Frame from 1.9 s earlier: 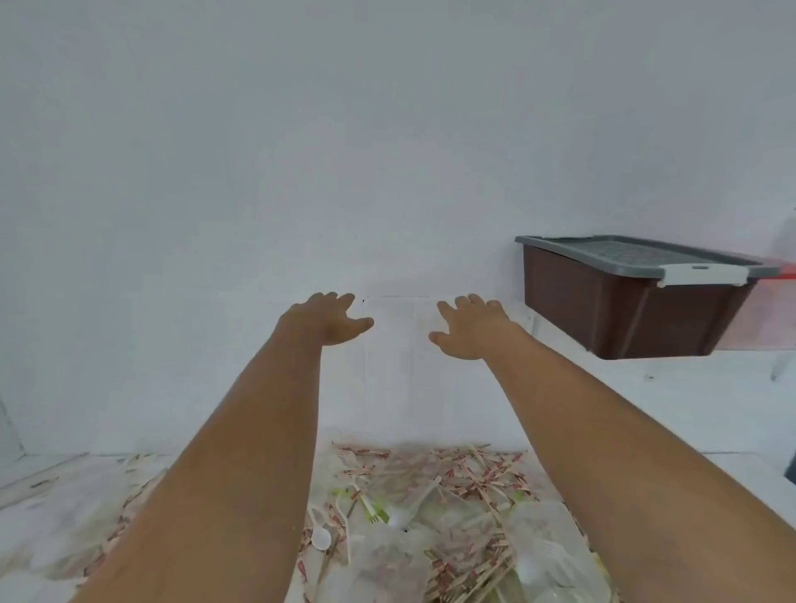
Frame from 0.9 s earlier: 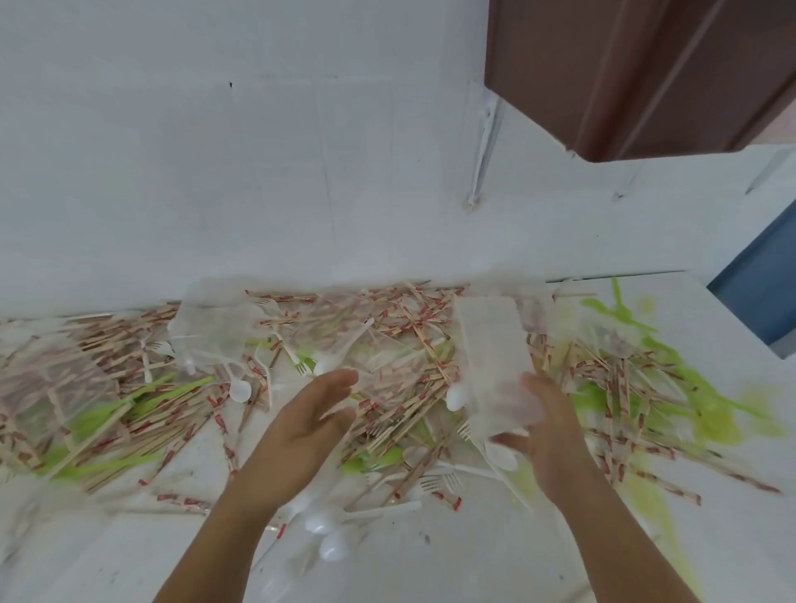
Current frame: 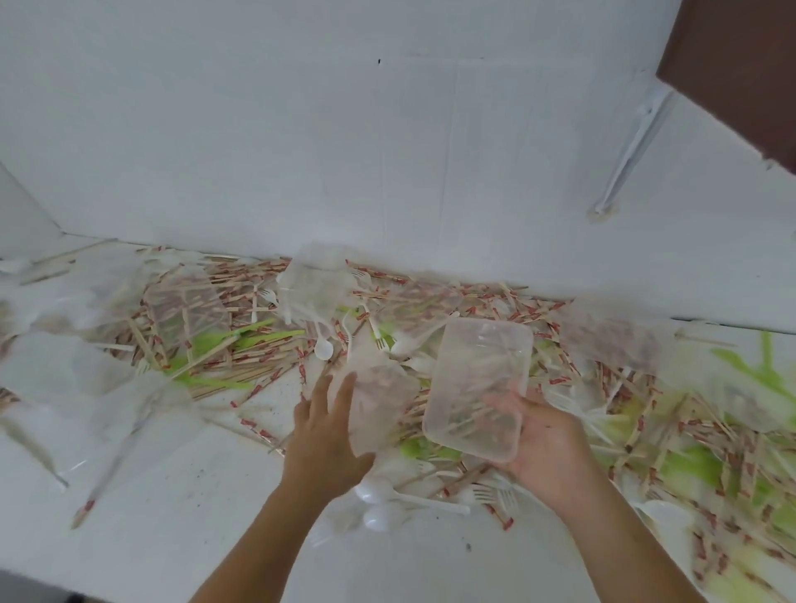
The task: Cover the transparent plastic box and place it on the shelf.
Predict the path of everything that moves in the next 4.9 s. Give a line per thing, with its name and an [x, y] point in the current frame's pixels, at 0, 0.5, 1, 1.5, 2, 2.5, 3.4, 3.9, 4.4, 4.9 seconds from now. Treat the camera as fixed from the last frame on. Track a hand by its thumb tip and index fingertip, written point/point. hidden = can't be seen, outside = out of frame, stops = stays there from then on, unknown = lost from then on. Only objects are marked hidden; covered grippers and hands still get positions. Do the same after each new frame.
clear plastic container: [478, 388] [310, 394] [148, 405] [170, 365] [176, 360] [83, 380] [75, 340] [92, 303] [89, 319] [84, 317]
clear plastic container: [373, 400] [295, 380] [154, 405] [178, 365] [183, 360] hidden hidden hidden hidden hidden
clear plastic container: [137, 429] [137, 429] [137, 429] [136, 419] [87, 354] [168, 377] [160, 351] [176, 314] [167, 332] hidden
clear plastic container: [62, 373] [62, 373] [62, 373] [62, 373] [62, 373] [62, 373] [62, 373] [77, 381] outside [40, 304]
left hand: [383, 453]/[346, 368] [243, 377]/[273, 390] [119, 410]/[120, 419] [104, 437]/[93, 385] outside/[44, 337] [13, 349]/[55, 369] [89, 361]/[73, 308] [42, 408]/[95, 336] outside [7, 346]/outside
right hand: [494, 398]/[481, 386] [326, 398]/[340, 369] [175, 412]/[214, 398] [203, 376]/[230, 363] [213, 365]/[231, 356] [153, 381]/[182, 362] [90, 356]/[137, 338] [132, 315]/[158, 304] [132, 324]/[143, 329] [105, 326]/[154, 318]

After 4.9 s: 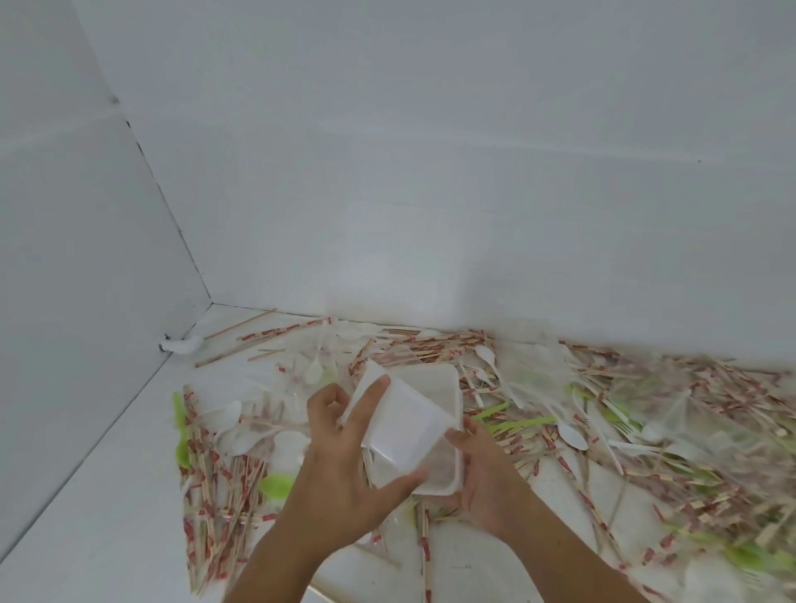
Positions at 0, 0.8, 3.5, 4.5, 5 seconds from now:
clear plastic container: [425, 429] [443, 411] outside [774, 412] outside
clear plastic container: [400, 420] [443, 411] hidden hidden hidden
left hand: [425, 484]/[383, 384] [406, 461]/[415, 463] [760, 434]/[788, 413] [779, 396]/[738, 393] outside
right hand: [438, 437]/[443, 417] [475, 423]/[440, 429] outside outside outside

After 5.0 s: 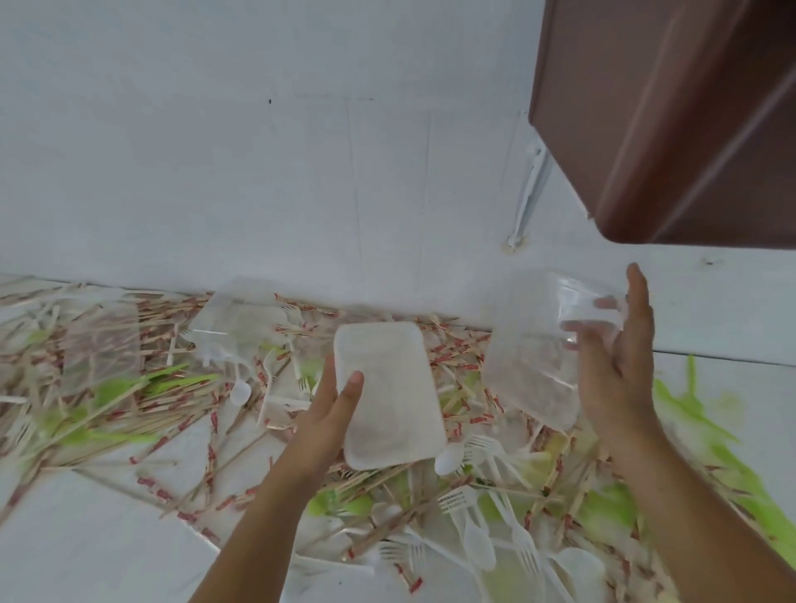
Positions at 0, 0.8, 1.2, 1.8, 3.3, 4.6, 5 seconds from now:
clear plastic container: [388, 393] [328, 468] [106, 354] [112, 338] [125, 363] [142, 403] [133, 405]
clear plastic container: [550, 348] [314, 472] hidden hidden hidden hidden hidden
clear plastic container: [239, 323] [239, 323] [243, 322] [252, 335] [232, 311] [217, 296] [238, 309]
left hand: [356, 365]/[345, 337] [295, 436]/[294, 390] [73, 363]/[65, 330] [85, 336]/[89, 313] [92, 358]/[85, 325] [117, 401]/[109, 364] [102, 395]/[94, 363]
right hand: [580, 322]/[622, 268] [362, 446]/[354, 406] [232, 332]/[242, 333] [211, 312]/[260, 314] [220, 307]/[232, 303] [241, 320]/[243, 317] [230, 347]/[256, 311]

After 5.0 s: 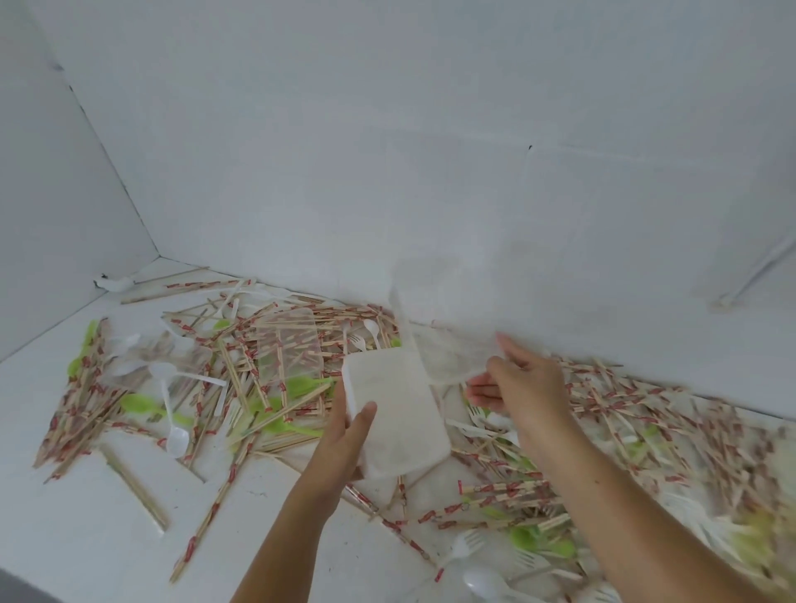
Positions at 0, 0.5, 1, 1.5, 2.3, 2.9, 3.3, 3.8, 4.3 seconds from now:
clear plastic container: [394, 412] [442, 442] [451, 466] [488, 470] [750, 555] outside outside outside outside
clear plastic container: [445, 329] [473, 419] [458, 460] [495, 479] hidden hidden hidden hidden hidden
left hand: [375, 399]/[354, 365] [421, 432]/[394, 391] [414, 457]/[409, 410] [458, 448]/[455, 406] [768, 533]/[791, 512] outside outside outside outside
right hand: [491, 372]/[501, 339] [519, 471]/[513, 494] [494, 429]/[488, 410] [545, 419]/[517, 418] outside outside outside outside outside

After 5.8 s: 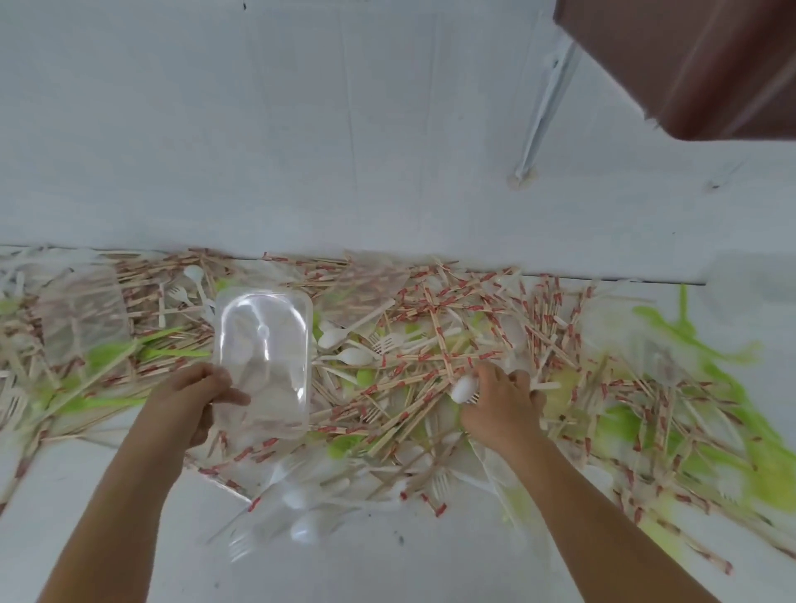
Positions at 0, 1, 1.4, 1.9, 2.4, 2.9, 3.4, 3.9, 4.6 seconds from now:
clear plastic lid: [264, 363] [224, 289] [201, 316] [196, 401] [154, 367] [156, 388] [136, 402] [128, 419] outside
clear plastic lid: [367, 288] [345, 280] [303, 260] [169, 390] [122, 362] [125, 382] hidden hidden hidden
clear plastic lid: hidden hidden hidden [209, 280] [236, 291] [225, 300] [120, 403] [99, 419] outside
left hand: [224, 380]/[225, 384] [189, 265]/[197, 275] [167, 324]/[175, 303] [169, 362]/[196, 368] [128, 360]/[138, 337] [124, 387]/[140, 356] [91, 379]/[121, 377] [73, 399]/[108, 406] outside
right hand: [472, 409]/[473, 375] [370, 295]/[382, 316] [345, 272]/[343, 267] [269, 395]/[218, 406] [260, 309]/[281, 294] [272, 320]/[268, 314] [199, 393]/[178, 388] [194, 437]/[163, 420] [20, 337]/[1, 353]

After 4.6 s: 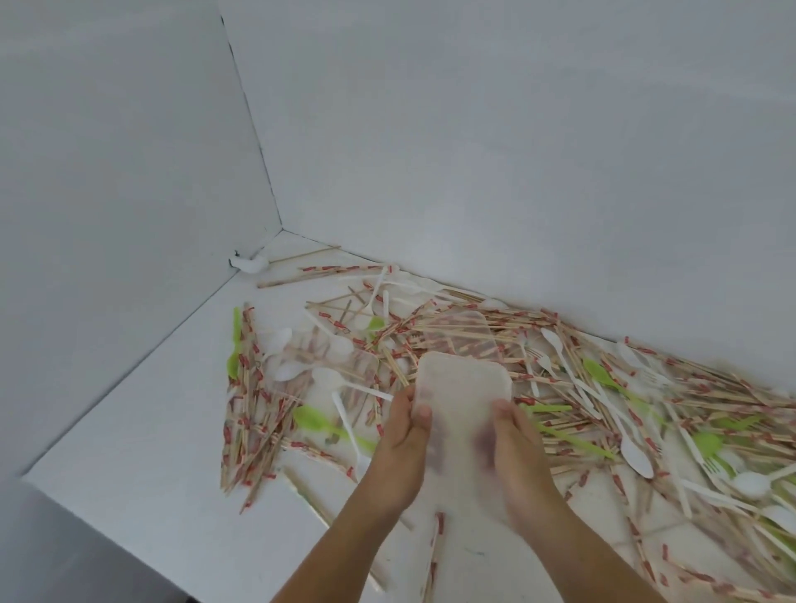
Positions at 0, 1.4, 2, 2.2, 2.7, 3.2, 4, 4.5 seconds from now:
clear plastic lid: [460, 429] [382, 429] [398, 452] [402, 446] [405, 427] [400, 439] [213, 368] [212, 403]
clear plastic lid: [456, 336] [434, 366] [408, 450] [410, 448] [436, 394] [402, 440] hidden hidden
clear plastic lid: [317, 367] [317, 367] [317, 367] [317, 367] [317, 367] [317, 367] [318, 363] [417, 346]
left hand: [425, 400]/[434, 390] [355, 395]/[374, 405] [382, 419]/[392, 407] [371, 396]/[391, 398] [369, 382]/[390, 384] [361, 395]/[366, 381] [189, 349]/[193, 351] [181, 391]/[191, 392]
right hand: [499, 399]/[478, 410] [467, 381]/[457, 369] [459, 486]/[428, 485] [465, 468]/[460, 483] [474, 400]/[477, 386] [438, 432]/[446, 418] [325, 412]/[332, 334] [433, 357]/[427, 348]

